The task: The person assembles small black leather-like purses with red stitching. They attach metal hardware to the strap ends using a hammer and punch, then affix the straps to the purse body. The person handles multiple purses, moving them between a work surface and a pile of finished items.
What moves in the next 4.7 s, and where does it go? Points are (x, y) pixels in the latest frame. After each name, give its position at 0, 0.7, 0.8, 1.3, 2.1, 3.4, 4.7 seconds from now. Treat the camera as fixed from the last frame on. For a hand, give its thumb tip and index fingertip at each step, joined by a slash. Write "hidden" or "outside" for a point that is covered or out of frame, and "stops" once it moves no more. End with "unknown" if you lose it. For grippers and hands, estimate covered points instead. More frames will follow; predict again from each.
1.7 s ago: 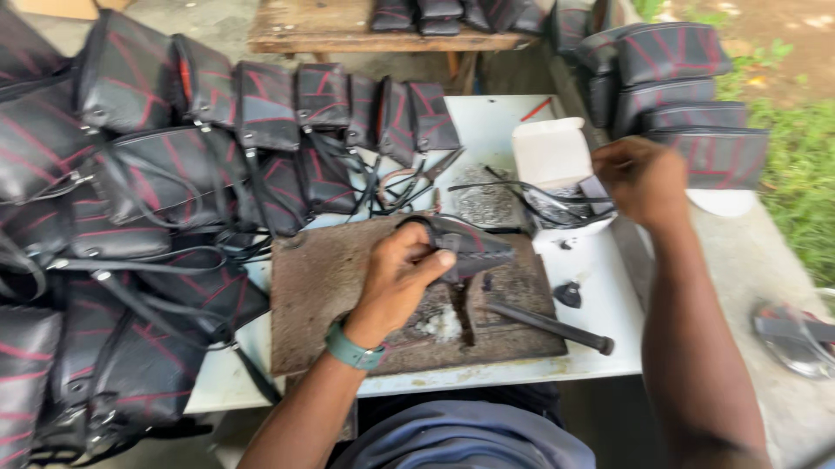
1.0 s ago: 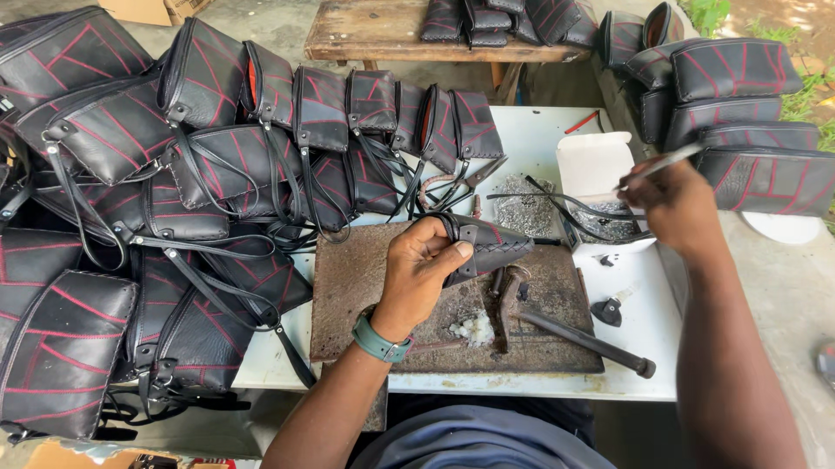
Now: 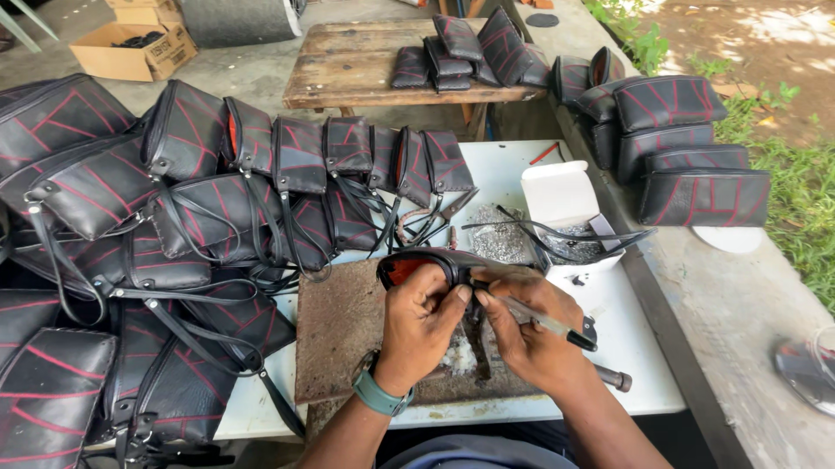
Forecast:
small black purse with red stitching: (446, 267) (460, 276) (463, 277) (464, 274) (463, 276) (458, 287) (458, 311)
clear pen with black cap: (541, 320) (570, 315) (557, 332) (529, 353) (524, 339) (543, 318) (580, 211)
left hand: (465, 295)/(463, 294) (469, 286)/(461, 289) (467, 284)/(460, 287) (464, 287)/(460, 285) (462, 283)/(456, 283) (477, 307)/(471, 311) (450, 321)/(457, 312)
right hand: (483, 299)/(504, 291) (503, 308)/(528, 295) (495, 322)/(517, 310) (479, 327)/(497, 320) (477, 322)/(497, 317) (495, 305)/(513, 298) (594, 234)/(603, 227)

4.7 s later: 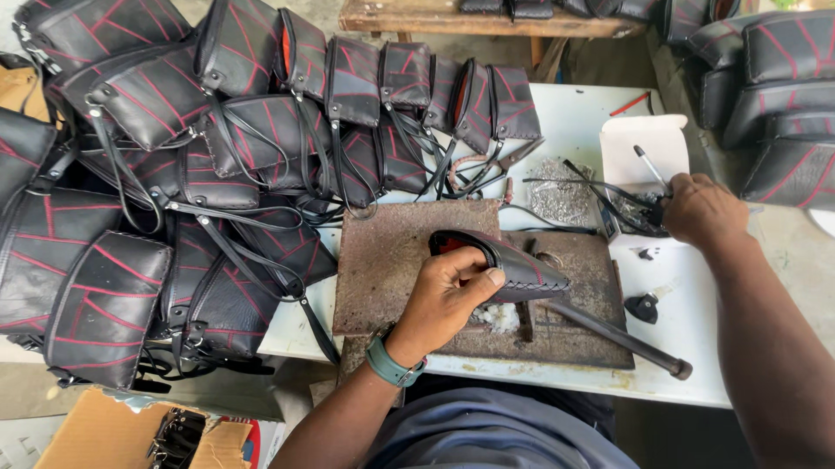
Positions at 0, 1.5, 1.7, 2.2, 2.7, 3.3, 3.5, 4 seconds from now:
small black purse with red stitching: (509, 267) (515, 275) (510, 273) (440, 363) (470, 371) (456, 392) (452, 394) (397, 431)
clear pen with black cap: (655, 173) (634, 183) (629, 199) stops
left hand: (498, 277)/(507, 268) (488, 268)/(495, 270) (477, 255)/(489, 254) (453, 306)/(465, 315) (418, 318)/(419, 303) (454, 349)/(476, 328) (443, 351)/(463, 330) (391, 280)/(405, 248)
right hand: (664, 201)/(675, 194) (659, 202)/(662, 190) (659, 197)/(680, 152) (481, 424)/(463, 386) (490, 330)/(496, 322) (489, 452)/(501, 382) (474, 446)/(496, 383) outside/(448, 432)

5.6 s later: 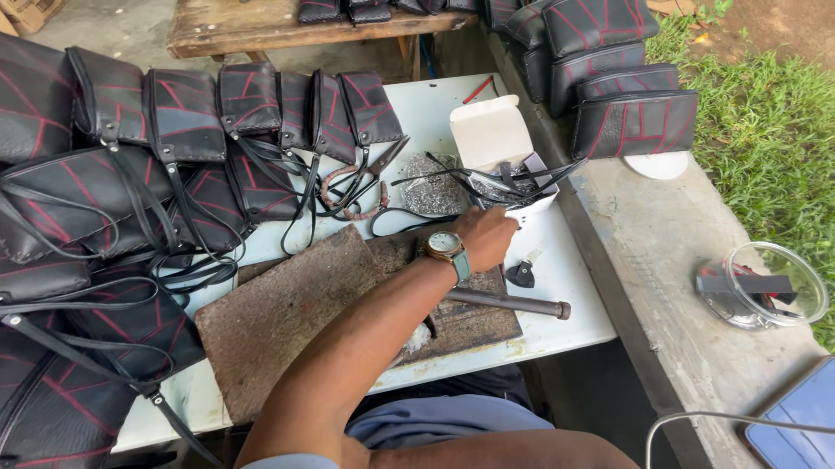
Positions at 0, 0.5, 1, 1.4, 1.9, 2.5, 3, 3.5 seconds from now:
thin metal hole punch: hidden (525, 227) (292, 292) (287, 296) (257, 312) (212, 354) (262, 337) (262, 347)
left hand: (502, 238)/(503, 239) (529, 228)/(519, 230) (295, 284)/(296, 277) (299, 309)/(288, 302) (279, 318)/(274, 310) (231, 363)/(225, 347) (279, 346)/(269, 340) (282, 352)/(267, 348)
right hand: outside outside outside outside outside outside outside/(257, 453) outside/(247, 459)

